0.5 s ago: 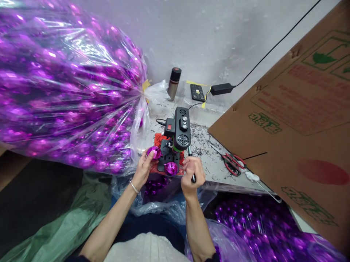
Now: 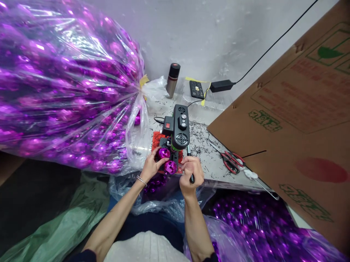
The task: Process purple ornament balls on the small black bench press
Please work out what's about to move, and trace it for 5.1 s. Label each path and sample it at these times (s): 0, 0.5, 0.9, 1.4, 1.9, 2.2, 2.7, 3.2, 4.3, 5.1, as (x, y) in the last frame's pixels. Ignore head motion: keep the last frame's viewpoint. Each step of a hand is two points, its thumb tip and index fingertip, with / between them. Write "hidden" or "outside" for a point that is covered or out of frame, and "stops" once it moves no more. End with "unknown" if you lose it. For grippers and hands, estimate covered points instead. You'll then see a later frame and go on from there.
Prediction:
black press lever handle: (191, 172) (195, 171) (197, 169) (193, 172) (187, 174) (187, 174) (188, 174) (192, 173) (190, 174) (198, 169)
purple ornament ball: (164, 154) (166, 154) (171, 155) (170, 155) (170, 154) (169, 154) (169, 155) (158, 195) hidden hidden
purple ornament ball: hidden hidden hidden hidden hidden hidden hidden hidden (135, 115) (165, 152)
left hand: (167, 158)/(162, 148) (171, 161)/(165, 148) (174, 161)/(169, 147) (173, 161)/(169, 147) (173, 161)/(169, 149) (174, 162)/(169, 148) (174, 161)/(170, 148) (143, 128)/(145, 123) (144, 120)/(136, 112) (167, 157)/(162, 147)
right hand: (188, 164)/(180, 171) (192, 160)/(183, 168) (193, 157)/(185, 166) (190, 163)/(182, 170) (187, 170)/(178, 173) (187, 170)/(178, 173) (190, 166)/(180, 173) (190, 161)/(182, 172) (187, 164)/(180, 171) (193, 156)/(186, 166)

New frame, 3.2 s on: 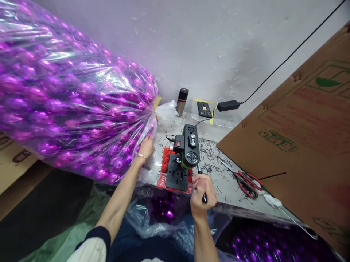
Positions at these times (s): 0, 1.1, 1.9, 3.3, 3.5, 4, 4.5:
purple ornament ball: hidden (150, 134) (177, 169) (180, 169) (179, 169) (177, 172) (180, 172)
purple ornament ball: hidden hidden (142, 150) (142, 150) (142, 150) (142, 150) (149, 155)
left hand: (155, 144)/(156, 139) (156, 136)/(149, 129) (177, 174)/(172, 163) (184, 179)/(179, 165) (184, 179)/(179, 164) (185, 178)/(180, 164) (159, 149)/(159, 141)
right hand: (200, 180)/(193, 190) (198, 183)/(190, 189) (203, 174)/(196, 185) (198, 189)/(188, 192) (198, 190)/(189, 192) (200, 186)/(190, 192) (201, 181)/(192, 189)

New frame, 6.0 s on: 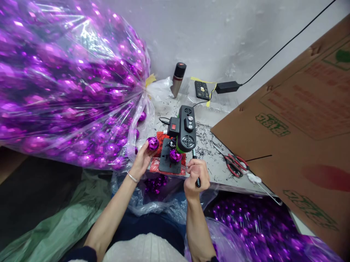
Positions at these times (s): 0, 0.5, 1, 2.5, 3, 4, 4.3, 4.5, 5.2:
black press lever handle: (197, 177) (202, 170) (202, 170) (204, 175) (193, 178) (202, 175) (197, 177) (197, 177) (203, 174)
purple ornament ball: (153, 143) (150, 144) (155, 147) (174, 155) (174, 155) (170, 161) (160, 176) hidden hidden
left hand: (150, 141)/(152, 141) (147, 141)/(150, 142) (152, 145)/(153, 142) (179, 163)/(174, 149) (179, 163)/(174, 151) (174, 171)/(170, 155) (148, 152)/(149, 140) (137, 135)/(138, 127) (154, 145)/(156, 145)
right hand: (195, 167)/(186, 174) (197, 160)/(206, 150) (188, 165)/(187, 159) (194, 172)/(192, 167) (191, 177)/(183, 175) (198, 166)/(189, 172) (196, 167)/(187, 175) (195, 167)/(187, 175) (201, 161)/(191, 171)

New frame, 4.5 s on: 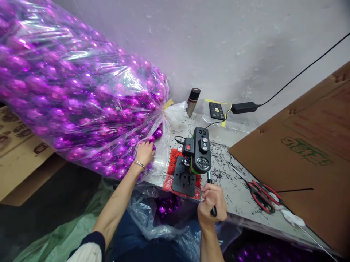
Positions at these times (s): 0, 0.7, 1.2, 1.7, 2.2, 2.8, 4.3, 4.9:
black press lever handle: (213, 204) (219, 201) (217, 202) (216, 203) (219, 203) (218, 202) (207, 203) (215, 203)
purple ornament ball: hidden (168, 162) (184, 175) (183, 173) (180, 175) (180, 171) (187, 175) (180, 199)
left hand: (153, 151)/(155, 143) (168, 162)/(170, 162) (186, 183)/(182, 168) (186, 180)/(183, 167) (185, 181)/(182, 168) (185, 175)/(181, 167) (190, 182)/(185, 168) (180, 200)/(178, 181)
right hand: (211, 192)/(201, 199) (217, 186)/(206, 196) (214, 188)/(204, 196) (213, 189)/(204, 196) (214, 188)/(204, 194) (213, 189)/(204, 195) (207, 201)/(197, 200) (214, 189)/(203, 198)

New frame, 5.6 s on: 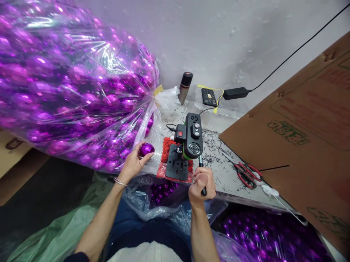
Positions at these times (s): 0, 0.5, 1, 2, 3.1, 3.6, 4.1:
black press lever handle: (203, 185) (209, 183) (208, 183) (207, 184) (199, 185) (194, 184) (205, 184)
purple ornament ball: (146, 151) (166, 164) (175, 162) (180, 162) (180, 162) (181, 162) (173, 175)
left hand: (152, 155)/(148, 144) (169, 161)/(169, 155) (178, 166)/(177, 155) (183, 169)/(179, 154) (182, 168)/(178, 155) (182, 168)/(178, 155) (174, 176)/(172, 161)
right hand: (202, 175)/(193, 182) (207, 170)/(196, 179) (205, 171)/(196, 180) (204, 173)/(195, 180) (199, 183)/(189, 183) (196, 182)/(187, 183) (203, 173)/(193, 180)

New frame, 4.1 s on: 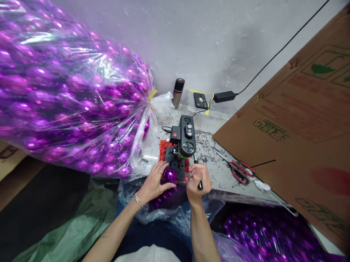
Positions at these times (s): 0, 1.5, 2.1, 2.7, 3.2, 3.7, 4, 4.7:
purple ornament ball: hidden (170, 158) (178, 161) (177, 160) (177, 161) (174, 167) (168, 189) hidden
purple ornament ball: hidden (137, 149) (137, 149) (137, 149) (137, 149) (137, 149) (141, 150) (151, 153)
left hand: (171, 177)/(168, 162) (173, 162)/(167, 155) (179, 168)/(175, 156) (179, 168)/(175, 157) (180, 168)/(175, 156) (178, 176)/(174, 162) (145, 155)/(147, 147) (147, 150)/(150, 148)
right hand: (197, 170)/(188, 177) (198, 167)/(190, 175) (196, 169)/(190, 176) (194, 178)/(185, 180) (194, 179)/(185, 181) (199, 169)/(190, 177) stops

